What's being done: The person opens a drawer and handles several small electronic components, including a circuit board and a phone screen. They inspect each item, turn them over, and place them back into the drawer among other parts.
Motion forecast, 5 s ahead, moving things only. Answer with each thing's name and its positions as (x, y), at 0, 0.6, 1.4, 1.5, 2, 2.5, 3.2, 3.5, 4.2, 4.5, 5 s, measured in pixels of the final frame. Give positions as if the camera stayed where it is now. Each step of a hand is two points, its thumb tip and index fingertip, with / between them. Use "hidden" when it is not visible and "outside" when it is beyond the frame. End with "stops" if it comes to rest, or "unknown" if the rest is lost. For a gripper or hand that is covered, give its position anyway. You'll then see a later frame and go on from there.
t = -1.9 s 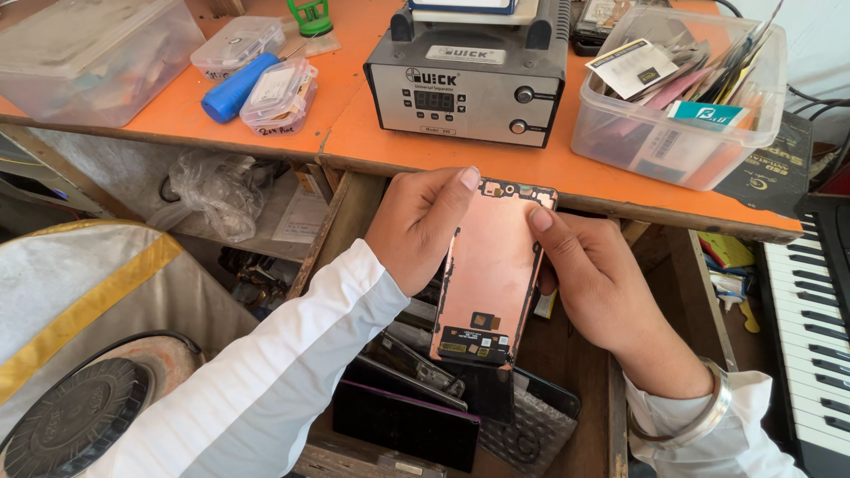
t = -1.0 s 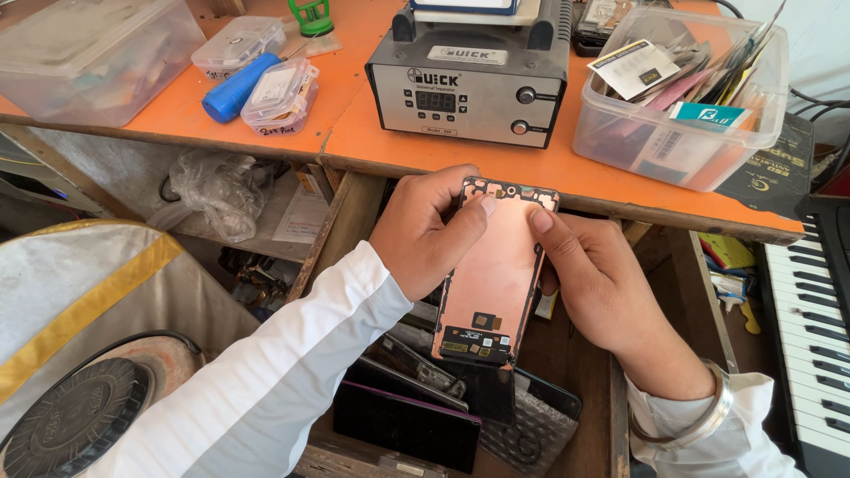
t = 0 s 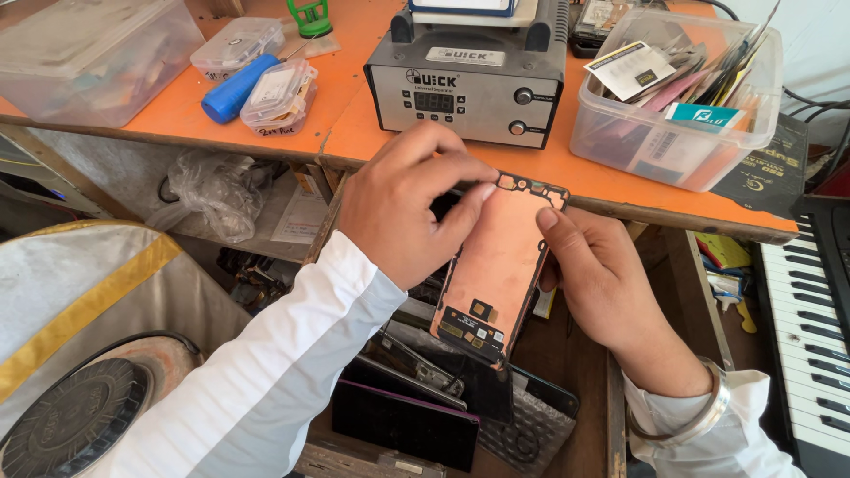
copper-backed phone screen: (499, 270) (491, 285) (486, 290) (486, 290) (502, 260) (498, 382) (433, 427) (433, 427) hidden hidden hidden
left hand: (486, 194)/(486, 179) (484, 214)/(477, 213) (482, 228)/(469, 219) (487, 229)/(476, 219) (450, 147)/(415, 151) (492, 162)/(457, 181) (491, 168)/(457, 187) stops
right hand: (549, 214)/(528, 258) (529, 229)/(517, 268) (516, 229)/(519, 265) (518, 227)/(518, 260) (551, 209)/(537, 256) (493, 346)/(531, 334) (461, 391)/(438, 384) (447, 382)/(416, 370) (457, 385)/(432, 376) (452, 403)/(431, 383) (449, 380)/(431, 362)

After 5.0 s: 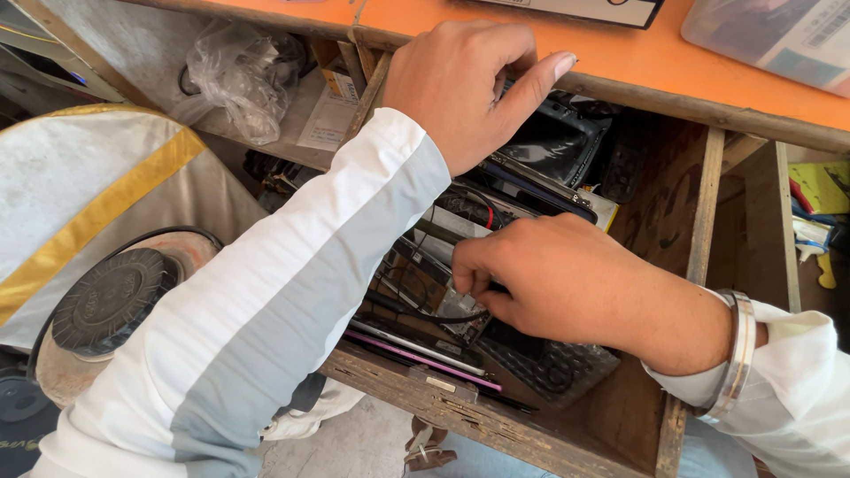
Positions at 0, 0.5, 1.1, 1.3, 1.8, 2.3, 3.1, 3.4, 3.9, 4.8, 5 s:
bare phone midframe: (428, 285) (428, 285) (428, 285) (428, 285) (420, 295) (417, 299) (432, 293) (420, 311) stops
bubble-wrapped phone part: (547, 361) (547, 361) (547, 361) (547, 361) (543, 361) (544, 365) (546, 344) (513, 345) (511, 346) (511, 366) (511, 366)
left hand: (565, 61)/(519, 78) (563, 57)/(520, 73) (562, 48)/(518, 66) (558, 44)/(516, 64) (559, 38)/(516, 61) (557, 38)/(513, 62) (523, 188)/(496, 202) (499, 202)/(480, 212) (453, 262)/(478, 219) (424, 285)/(450, 212) (428, 292)/(454, 211)
right hand: (483, 302)/(465, 282) (487, 294)/(462, 269) (510, 224)/(503, 205) (498, 234)/(508, 201) (471, 329)/(431, 278) (477, 336)/(430, 284) (492, 234)/(517, 260) (494, 289)/(483, 304) (524, 317)/(491, 308) (498, 272)/(496, 244) (500, 272)/(499, 246)

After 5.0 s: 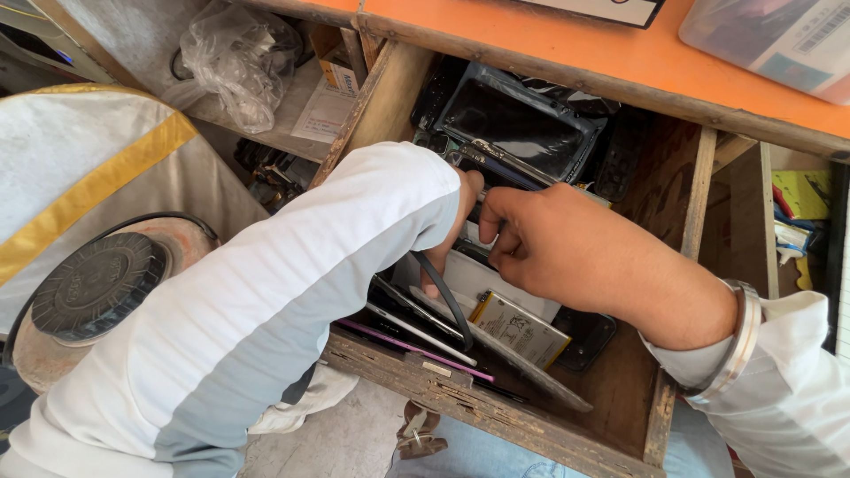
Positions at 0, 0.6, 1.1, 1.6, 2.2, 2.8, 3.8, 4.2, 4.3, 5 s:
black phone with light blue edge: (578, 336) (578, 336) (578, 336) (549, 331) (535, 362) stops
olive green phone panel: hidden hidden (477, 253) (482, 281) (469, 307) stops
white packet with blue print: hidden hidden hidden (466, 248) (445, 262) (469, 269) (461, 284) stops
black sleeve with red stripe: hidden hidden hidden hidden hidden hidden (478, 245) (491, 265) (491, 265) (486, 270)
left hand: (421, 284)/(449, 206) (425, 295)/(453, 198) (426, 293)/(450, 203) (440, 274)/(454, 197) (447, 256)/(456, 195) (435, 286)/(456, 194) (444, 290)/(455, 216) (449, 278)/(456, 212) (447, 278)/(453, 205) (441, 276)/(452, 198)
right hand: (494, 265)/(494, 239) (490, 270)/(489, 252) (502, 246)/(511, 230) (496, 254)/(501, 249) (489, 273)/(482, 276) (512, 288)/(509, 226) (505, 271)/(476, 270) (515, 242)/(512, 211) (511, 247)/(507, 217) (505, 258)/(495, 223)

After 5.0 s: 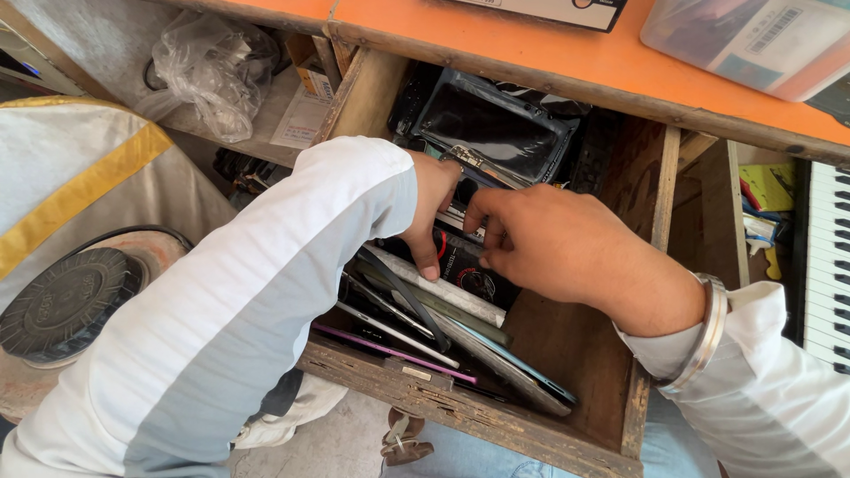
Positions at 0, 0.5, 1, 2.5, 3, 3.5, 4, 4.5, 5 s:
white packet with blue print: (444, 289) (443, 289) (451, 272) (439, 289) (439, 289) (441, 289) (441, 286) (440, 284) (443, 275)
black sleeve with red stripe: (467, 272) (459, 265) (482, 208) (448, 237) (450, 238) (452, 236) (454, 230) (457, 223) (479, 212)
left hand: (424, 280)/(433, 201) (427, 282)/(432, 214) (440, 266)/(459, 209) (413, 274)/(456, 235) (410, 273)/(451, 219) (412, 272)/(451, 223) (422, 272)/(454, 205) (428, 270)/(449, 205) (425, 265)/(449, 225)
right hand: (485, 260)/(475, 225) (471, 281)/(478, 248) (477, 198)/(492, 133) (464, 277)/(429, 191) (470, 266)/(467, 193) (469, 256)/(465, 194) (468, 236)/(482, 204) (477, 214)/(481, 185) (505, 169)/(512, 160)

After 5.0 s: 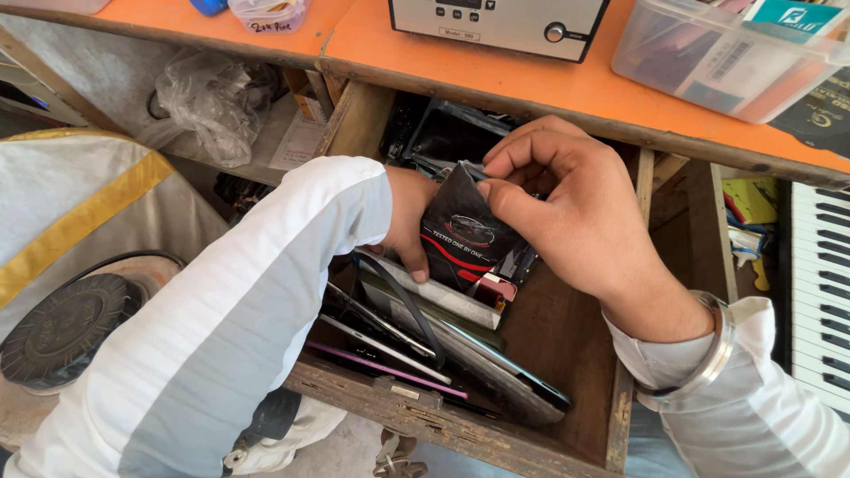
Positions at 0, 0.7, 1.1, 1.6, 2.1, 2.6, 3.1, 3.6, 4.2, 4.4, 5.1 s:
black sleeve with red stripe: (466, 232) (461, 255) (451, 291) (449, 283) (446, 290) stops
white phone screen with dark backplate: hidden hidden (451, 256) (452, 254) (462, 251) (450, 240) (449, 237) (458, 249) (453, 251) (455, 249) (447, 265)
left hand: (419, 284)/(442, 244) (395, 287)/(408, 240) (410, 292)/(414, 241) (421, 280)/(421, 237) (452, 259)/(424, 230) (443, 259)/(418, 236) (449, 264)/(420, 242) (425, 253)/(426, 228) (410, 253)/(417, 215) (417, 246)/(417, 207) (429, 240)/(415, 206)
right hand: (490, 191)/(497, 182) (476, 205)/(502, 199) (482, 268)/(465, 246) (489, 270)/(483, 252) (487, 265)/(485, 247) (472, 268)/(475, 260) (469, 263)/(469, 267) (495, 226)/(487, 198) (496, 221)/(466, 211) (505, 218)/(471, 211) (477, 259)/(453, 254)

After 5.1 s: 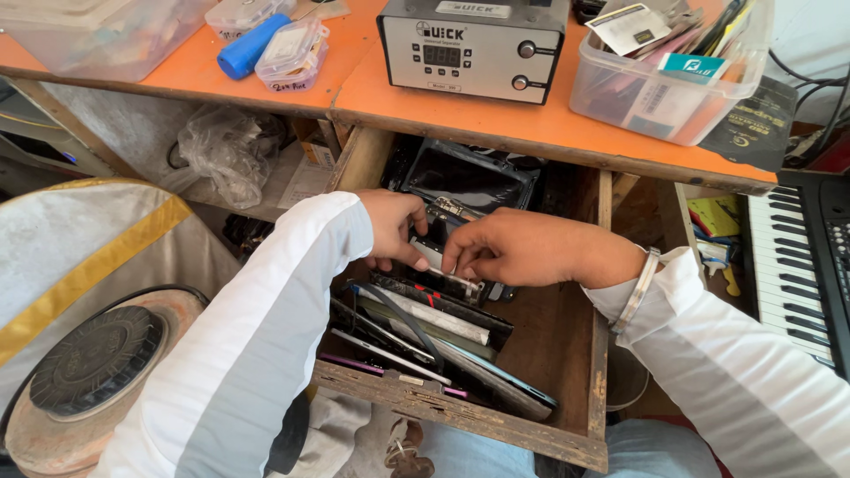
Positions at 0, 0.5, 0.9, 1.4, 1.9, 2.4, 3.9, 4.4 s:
phone screen with silver backplate: (436, 260) (451, 273) (450, 272) (439, 287) (439, 288) (441, 288) hidden hidden
dark blue phone screen: hidden (458, 254) (458, 254) (458, 254) (458, 254) (468, 261) (476, 267) (490, 266)
phone chassis with white battery: hidden (451, 209) (451, 209) (451, 209) (455, 211) (455, 213) (450, 231) (461, 223)
left hand: (427, 262)/(414, 234) (413, 277)/(413, 232) (412, 280)/(409, 234) (412, 280)/(406, 242) (416, 274)/(404, 240) (418, 270)/(423, 204) (412, 270)/(410, 216) (467, 257)/(446, 222)
right hand: (471, 276)/(449, 273) (499, 252)/(473, 234) (502, 253)/(472, 239) (495, 276)/(453, 273) (496, 229)/(485, 213) (492, 235)/(476, 213) (483, 238)/(454, 223) (490, 237)/(450, 211)

